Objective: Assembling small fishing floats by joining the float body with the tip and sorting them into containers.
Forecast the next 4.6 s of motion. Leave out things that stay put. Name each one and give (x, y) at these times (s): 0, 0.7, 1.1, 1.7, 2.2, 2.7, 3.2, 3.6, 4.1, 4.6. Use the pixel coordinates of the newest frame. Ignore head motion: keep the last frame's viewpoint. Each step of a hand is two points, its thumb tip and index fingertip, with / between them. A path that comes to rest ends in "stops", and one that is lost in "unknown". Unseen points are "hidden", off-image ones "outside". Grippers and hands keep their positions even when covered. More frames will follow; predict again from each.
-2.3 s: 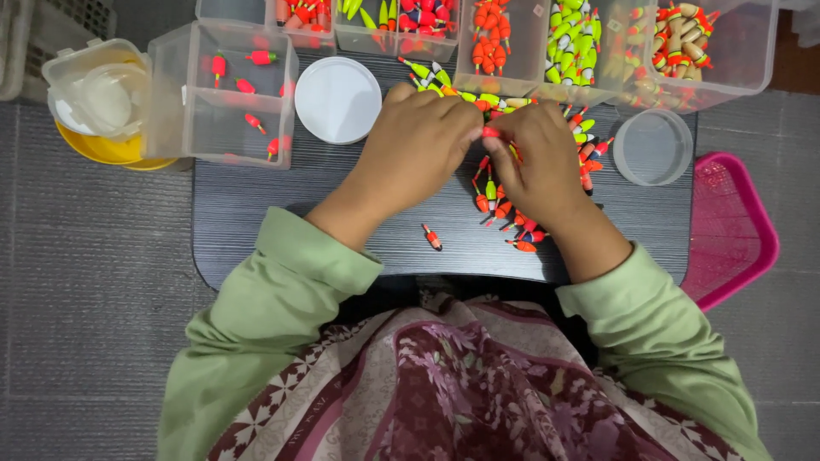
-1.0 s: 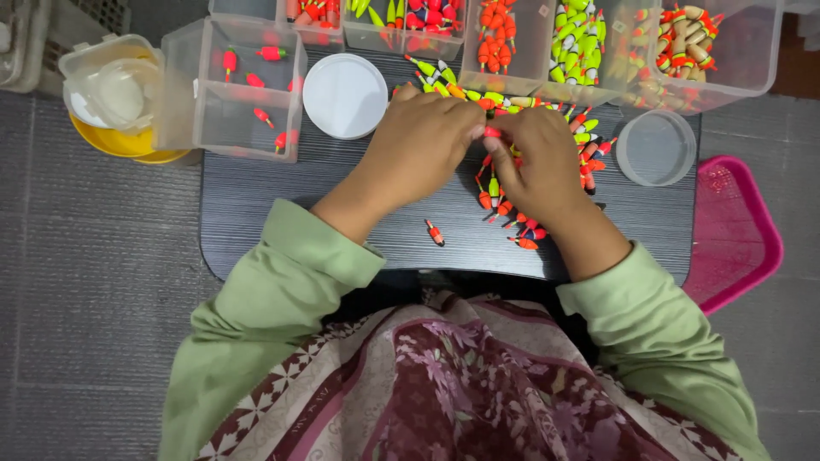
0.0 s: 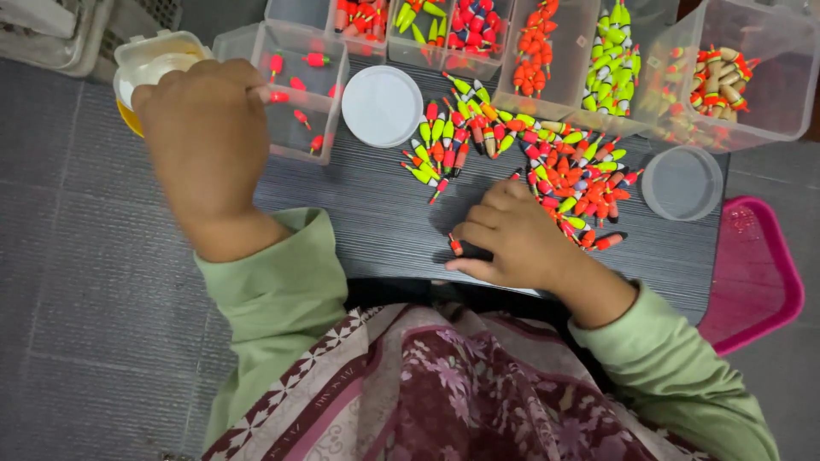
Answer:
red float with long orange tip: (275, 96) (273, 134) stops
orange float with white band and black end: (456, 246) (504, 180) (513, 170) (517, 163) (517, 161) (515, 165) (517, 160) (426, 58) hidden hidden
pink-red float with black end: (439, 188) (439, 188) (439, 188) (439, 188) (439, 188) (439, 188) (439, 188) (439, 188) (444, 187) (493, 175)
left hand: (249, 92)/(256, 94) (486, 178)/(488, 183) (499, 170)/(514, 163) (501, 167)/(513, 159) (498, 166)/(512, 157) (498, 169)/(513, 159) (497, 165)/(515, 151) (401, 75)/(415, 69) (443, 215)/(431, 191) (479, 176)/(475, 173)
right hand: (445, 265)/(458, 237) (498, 185)/(506, 171) (511, 178)/(526, 161) (515, 170)/(527, 143) (517, 168)/(519, 151) (524, 163)/(521, 165) (510, 172)/(516, 151) (522, 160)/(519, 149) (516, 166)/(520, 151) (499, 178)/(501, 168)

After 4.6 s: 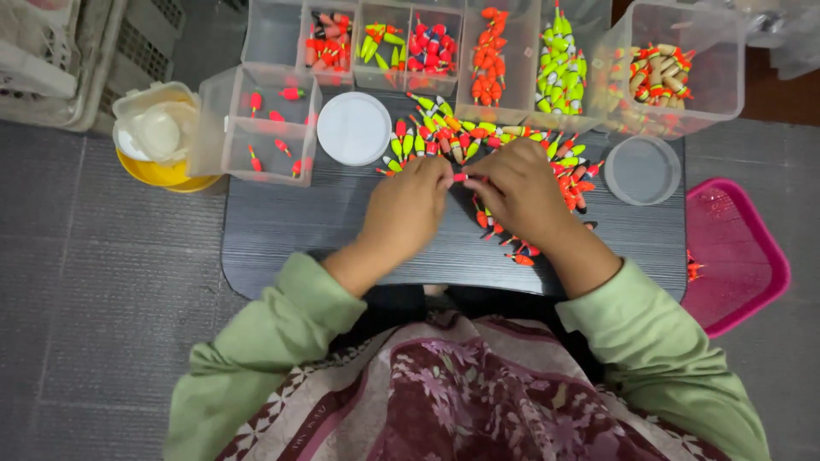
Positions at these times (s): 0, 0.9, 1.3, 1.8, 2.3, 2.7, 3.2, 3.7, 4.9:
pink-red float with black end: (460, 178) (471, 161) (470, 162) (468, 163) (396, 124) (337, 92) (264, 53) stops
plump orange float: hidden hidden hidden hidden (477, 215) (476, 215) (486, 171) stops
left hand: (449, 181)/(445, 178) (459, 167)/(460, 161) (460, 166)/(460, 159) (458, 166)/(463, 157) (418, 133)/(429, 114) (273, 49)/(262, 36) (471, 178)/(473, 168) (461, 172)/(461, 169) (466, 167)/(469, 161)
right hand: (466, 181)/(467, 171) (471, 173)/(475, 155) (472, 173)/(476, 160) (471, 169)/(479, 165) (469, 185)/(478, 168) (476, 230)/(490, 213) (483, 180)/(489, 162) (472, 182)/(480, 155) (476, 175)/(482, 163)

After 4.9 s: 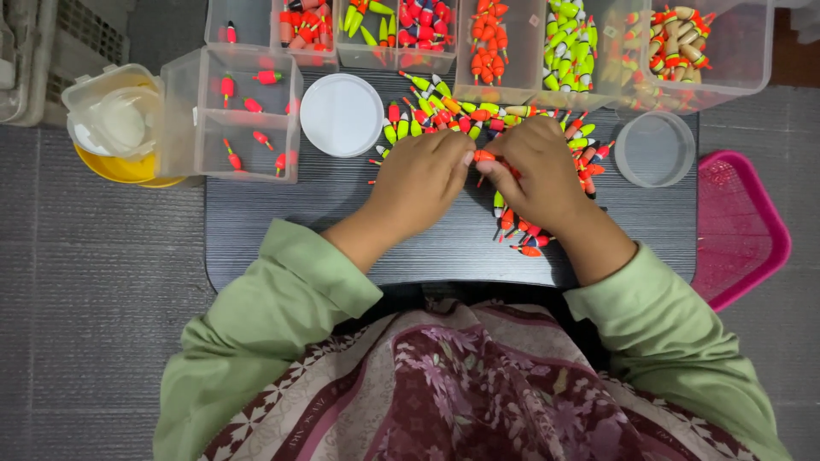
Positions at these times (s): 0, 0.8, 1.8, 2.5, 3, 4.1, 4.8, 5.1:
plump orange float: (484, 156) (480, 149) (515, 96) (502, 50) stops
slim red float with dark end: (482, 173) (482, 173) (482, 173) (475, 161) (477, 155) hidden (478, 152) (475, 154)
left hand: (468, 158)/(470, 151) (464, 153)/(469, 145) (461, 141)/(464, 121) (466, 169)/(464, 159) (465, 163)/(474, 154) (469, 161)/(472, 153) stops
right hand: (479, 166)/(485, 151) (479, 160)/(486, 148) (520, 116)/(528, 89) (483, 167)/(481, 152) (481, 152)/(488, 148) (484, 153)/(490, 153) (484, 153)/(488, 147) (485, 153)/(492, 154)

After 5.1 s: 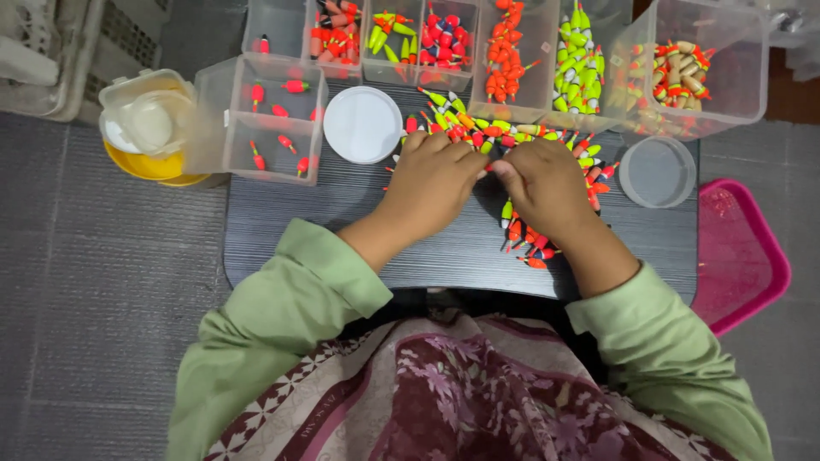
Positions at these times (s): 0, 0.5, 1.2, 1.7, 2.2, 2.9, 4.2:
slim red float with dark end: (488, 166) (270, 19) (270, 36) stops
neon yellow float with white end: hidden (407, 188) (457, 182) (487, 164) stops
left hand: (480, 171)/(480, 167) (283, 37)/(253, 23) (442, 188)/(438, 185) (467, 171)/(471, 167) (466, 171)/(469, 164) (468, 171)/(472, 165) (468, 170)/(475, 160)
right hand: (498, 165)/(503, 167) (498, 164)/(501, 145) (468, 197)/(472, 174) (494, 169)/(494, 154) (486, 170)/(492, 161) (491, 167)/(499, 162) (485, 174)/(493, 162)

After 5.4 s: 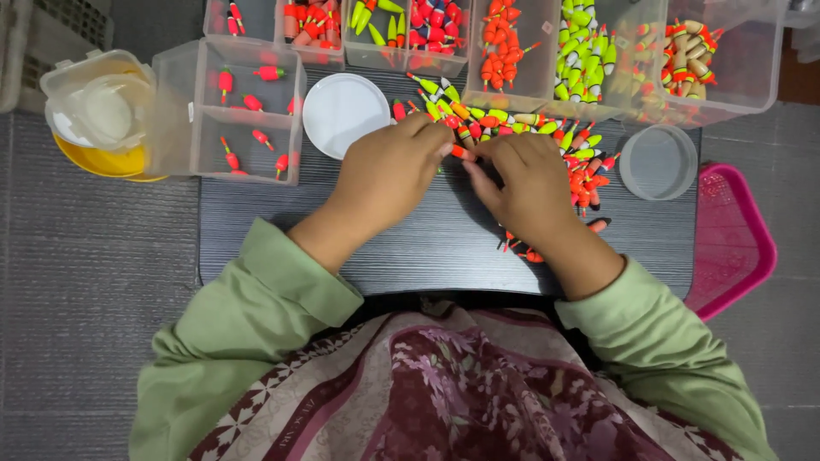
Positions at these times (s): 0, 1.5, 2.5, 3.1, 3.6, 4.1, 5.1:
orange and salmon float with black end: (461, 152) (475, 157) (479, 158) hidden hidden outside outside
left hand: (441, 150)/(447, 140) (458, 156)/(456, 163) (448, 159)/(459, 157) (261, 60)/(262, 32) outside outside outside
right hand: (471, 165)/(477, 153) (488, 157)/(481, 156) (506, 145)/(491, 176) (491, 149)/(482, 142) (481, 160)/(478, 153) (473, 164)/(468, 159) (473, 178)/(470, 176)

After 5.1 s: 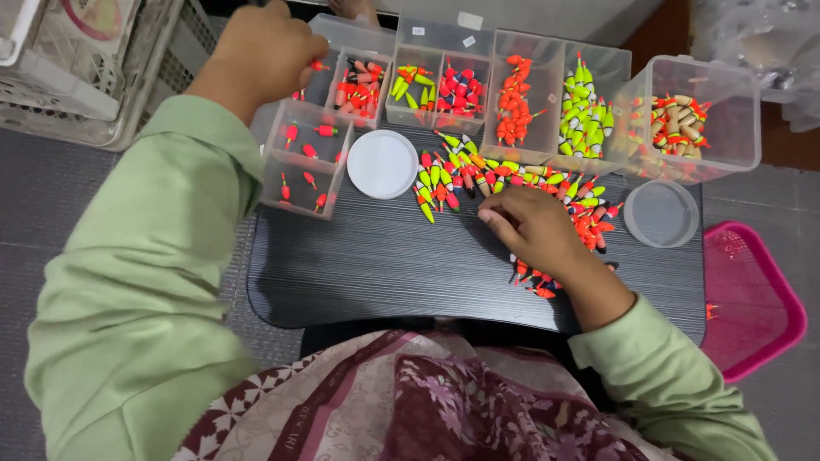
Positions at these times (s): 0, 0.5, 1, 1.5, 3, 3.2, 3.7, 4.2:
neon yellow float with orange end: (427, 211) (427, 211) (427, 211) (423, 209) (495, 204) (493, 209) (496, 202) (500, 199)
left hand: (298, 66)/(303, 60) (348, 113)/(346, 104) (336, 175)/(319, 144) (344, 208)/(337, 179) (478, 207)/(477, 202) (478, 211)/(484, 206) (472, 203)/(478, 199) (472, 201)/(476, 201)
right hand: (484, 214)/(482, 213) (481, 213)/(481, 212) (482, 213)/(483, 213) (423, 221)/(434, 206) (502, 202)/(504, 198) (507, 202)/(509, 206) (499, 207)/(503, 207) (496, 205)/(499, 192)

